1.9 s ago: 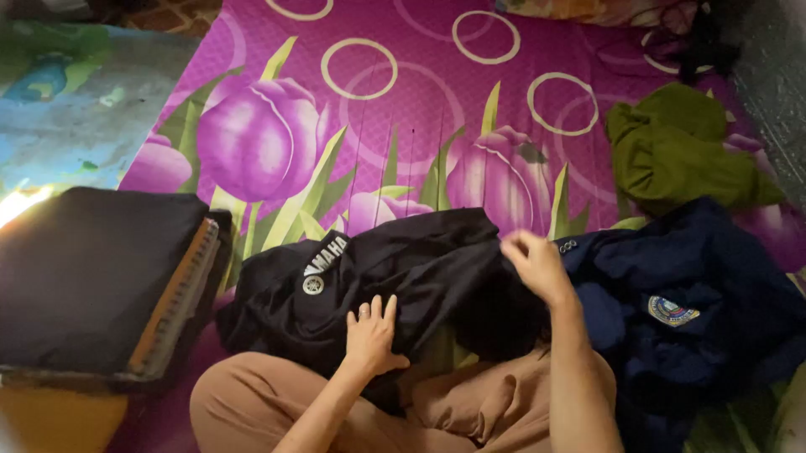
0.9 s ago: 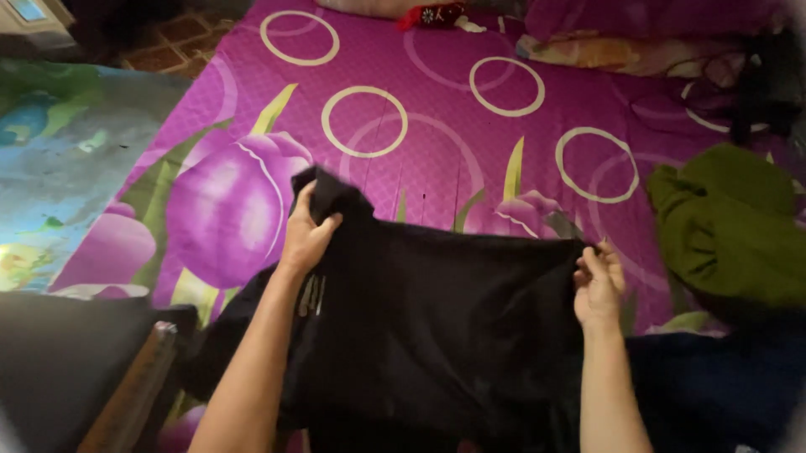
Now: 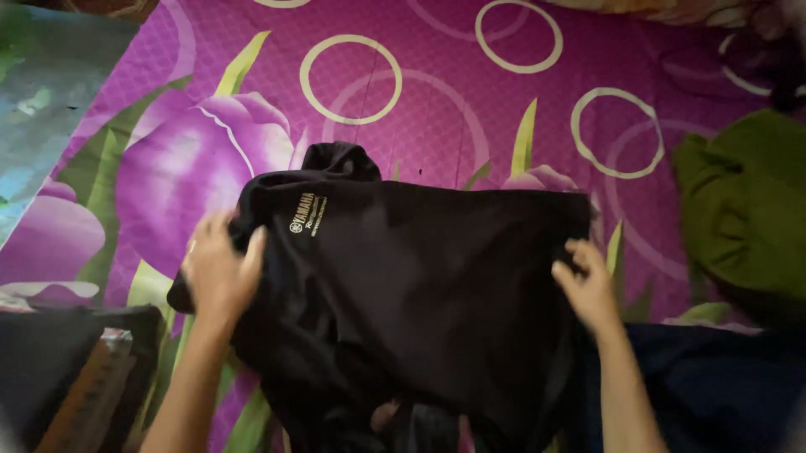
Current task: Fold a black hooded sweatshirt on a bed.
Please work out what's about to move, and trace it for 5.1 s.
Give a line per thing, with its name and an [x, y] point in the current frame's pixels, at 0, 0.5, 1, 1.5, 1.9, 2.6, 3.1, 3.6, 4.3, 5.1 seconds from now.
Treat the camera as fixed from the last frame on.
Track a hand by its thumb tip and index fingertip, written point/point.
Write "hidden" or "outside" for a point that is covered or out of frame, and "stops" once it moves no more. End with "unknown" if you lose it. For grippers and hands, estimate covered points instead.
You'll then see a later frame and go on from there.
black Yamaha hooded sweatshirt: [409, 296] [410, 295] [401, 343] [395, 329] [388, 344] [416, 357] [413, 263] [406, 256] [413, 188] [390, 246]
left hand: [262, 233]/[232, 212] [335, 369]/[315, 358] [210, 404]/[186, 396] [203, 383]/[184, 368] [211, 409]/[198, 383] [259, 295]/[257, 277] [255, 327]/[218, 302] [168, 181]/[208, 169] [251, 121]/[231, 127] [305, 234]/[293, 225]
right hand: [556, 268]/[571, 243] [516, 382]/[533, 356] [581, 395]/[616, 388] [603, 390]/[621, 373] [614, 417]/[645, 388] [616, 320]/[620, 304] [564, 328]/[581, 314] [602, 268]/[604, 265] [626, 221]/[630, 224] [528, 299]/[527, 291]

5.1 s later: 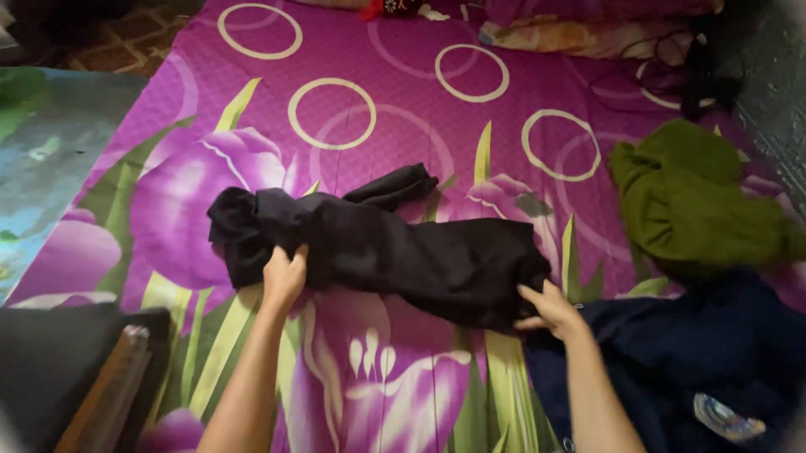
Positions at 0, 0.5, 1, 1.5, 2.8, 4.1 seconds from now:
black Yamaha hooded sweatshirt: [384, 252] [389, 220] [393, 310] [395, 334] [416, 365] [400, 315]
left hand: [305, 245]/[293, 239] [289, 150]/[268, 145] [245, 387]/[246, 356] [212, 423]/[219, 400] [266, 300]/[270, 288] [286, 241]/[254, 222]
right hand: [515, 291]/[515, 285] [571, 203]/[580, 198] [556, 366]/[563, 372] [550, 366]/[556, 345] [556, 285]/[561, 276] [474, 236]/[477, 220]

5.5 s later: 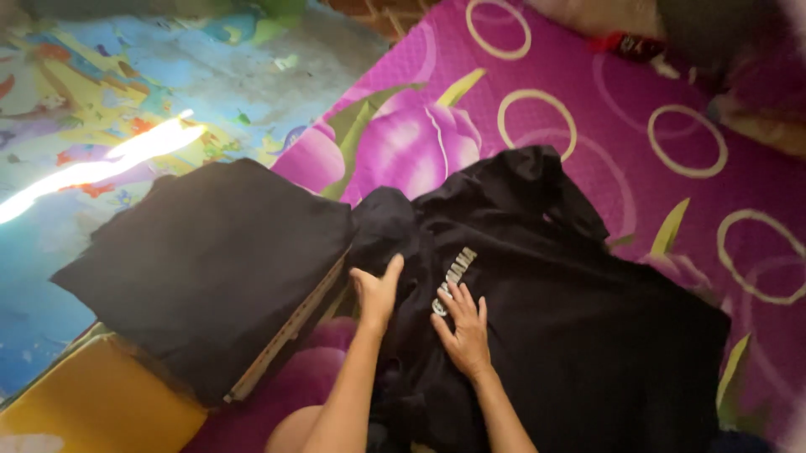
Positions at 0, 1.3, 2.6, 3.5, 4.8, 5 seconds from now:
black Yamaha hooded sweatshirt: [535, 321] [542, 336] [554, 366] [538, 324] stops
left hand: [395, 261]/[355, 267] [431, 347]/[439, 330] [451, 377]/[467, 367] [384, 294]/[386, 282] [446, 273]/[439, 245] [449, 292]/[433, 243]
right hand: [433, 316]/[439, 290] [632, 260]/[640, 249] [686, 409]/[678, 403] [503, 169]/[509, 144] [532, 230]/[553, 222] [548, 217]/[559, 215]

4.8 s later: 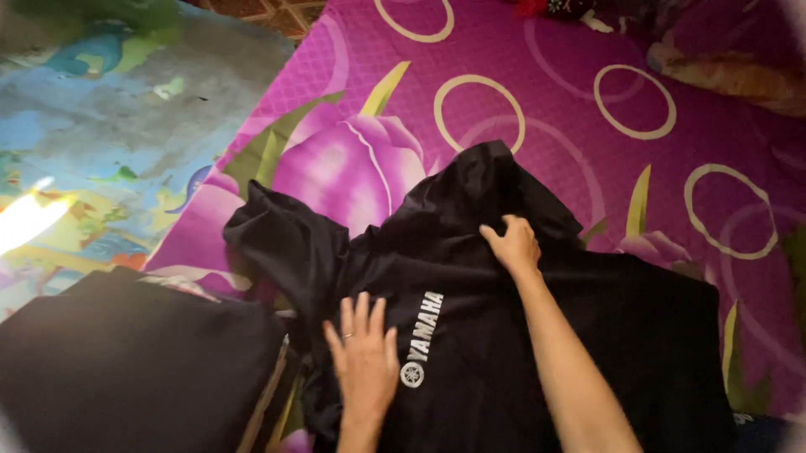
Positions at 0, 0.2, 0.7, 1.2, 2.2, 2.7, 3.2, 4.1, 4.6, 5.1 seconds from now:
black Yamaha hooded sweatshirt: [516, 346] [513, 349] [505, 336] [502, 337] [513, 363] [503, 371] [526, 363] [490, 379] [497, 379] [513, 400]
left hand: [392, 327]/[375, 297] [400, 347]/[369, 293] [409, 349]/[362, 284] [458, 379]/[433, 320] [409, 340]/[392, 310] [495, 262]/[494, 245] [500, 231]/[481, 202] outside outside [290, 411]/[266, 396]
right hand: [485, 229]/[506, 214] [500, 209]/[510, 202] [436, 170]/[442, 171] [485, 197]/[507, 193] [618, 290]/[618, 287] [673, 324]/[690, 325] [718, 318]/[725, 326] [675, 409]/[674, 402] [694, 417]/[719, 406] [572, 432]/[584, 396]

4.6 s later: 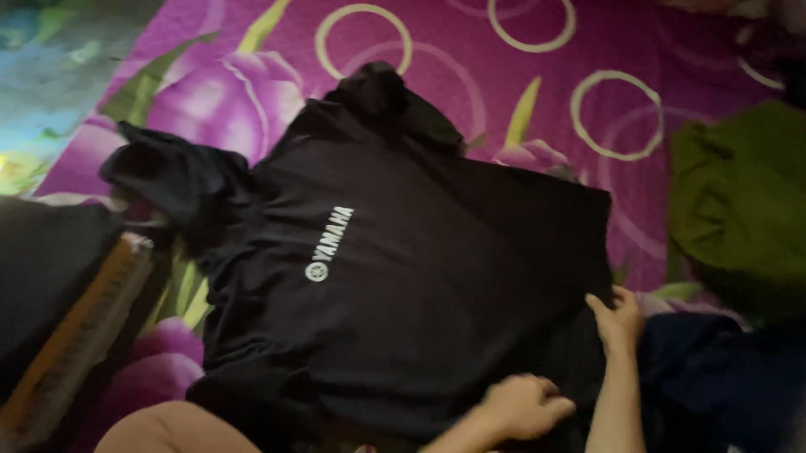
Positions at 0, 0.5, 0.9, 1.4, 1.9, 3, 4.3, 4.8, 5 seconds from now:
black Yamaha hooded sweatshirt: [409, 277] [402, 277] [400, 273] [395, 278] [393, 285] [410, 286] [415, 282] [424, 269] [419, 290]
left hand: [570, 405]/[553, 388] [213, 296]/[196, 288] [222, 284]/[224, 280] [247, 332]/[237, 318] [218, 333]/[208, 320] [353, 423]/[366, 402] [372, 441]/[392, 412] [396, 420]/[400, 407] [452, 444]/[464, 421]
right hand: [588, 297]/[613, 287] [459, 304]/[470, 274] [233, 442]/[207, 414] [275, 412]/[255, 381] [270, 427]/[276, 416] [567, 411]/[573, 390] [638, 430]/[645, 430] [633, 375]/[634, 378] [602, 320]/[622, 322]

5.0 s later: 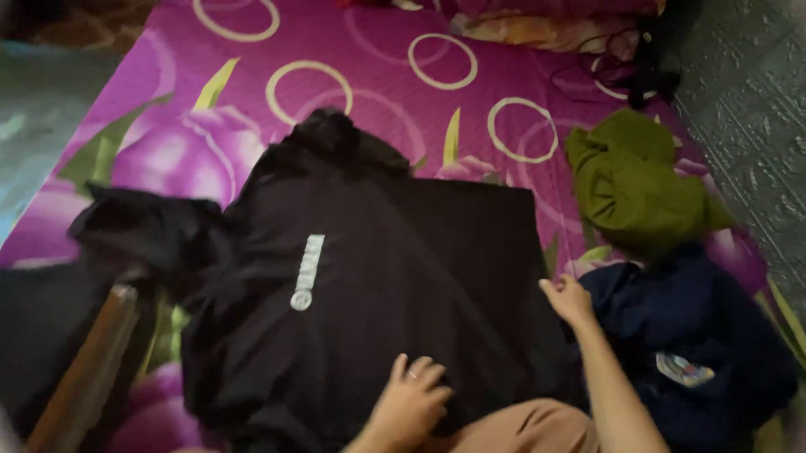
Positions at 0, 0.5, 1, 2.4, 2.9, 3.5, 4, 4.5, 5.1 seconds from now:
black Yamaha hooded sweatshirt: [384, 289] [382, 282] [380, 308] [389, 276] [385, 264] [383, 268] [386, 264] [386, 282] [392, 293]
left hand: [443, 417]/[449, 394] [478, 421]/[477, 376] [377, 257]/[369, 239] [270, 118]/[259, 119] [330, 182]/[319, 157] [341, 233]/[331, 220] [366, 266]/[358, 241] [275, 288]/[258, 266] [295, 365]/[269, 324]
right hand: [543, 282]/[559, 280] [552, 261]/[557, 263] [533, 237]/[542, 234] [532, 165]/[542, 166] [468, 187]/[477, 165] [405, 228]/[411, 208] [372, 272]/[381, 245] [483, 289]/[502, 279] [490, 336]/[511, 320]

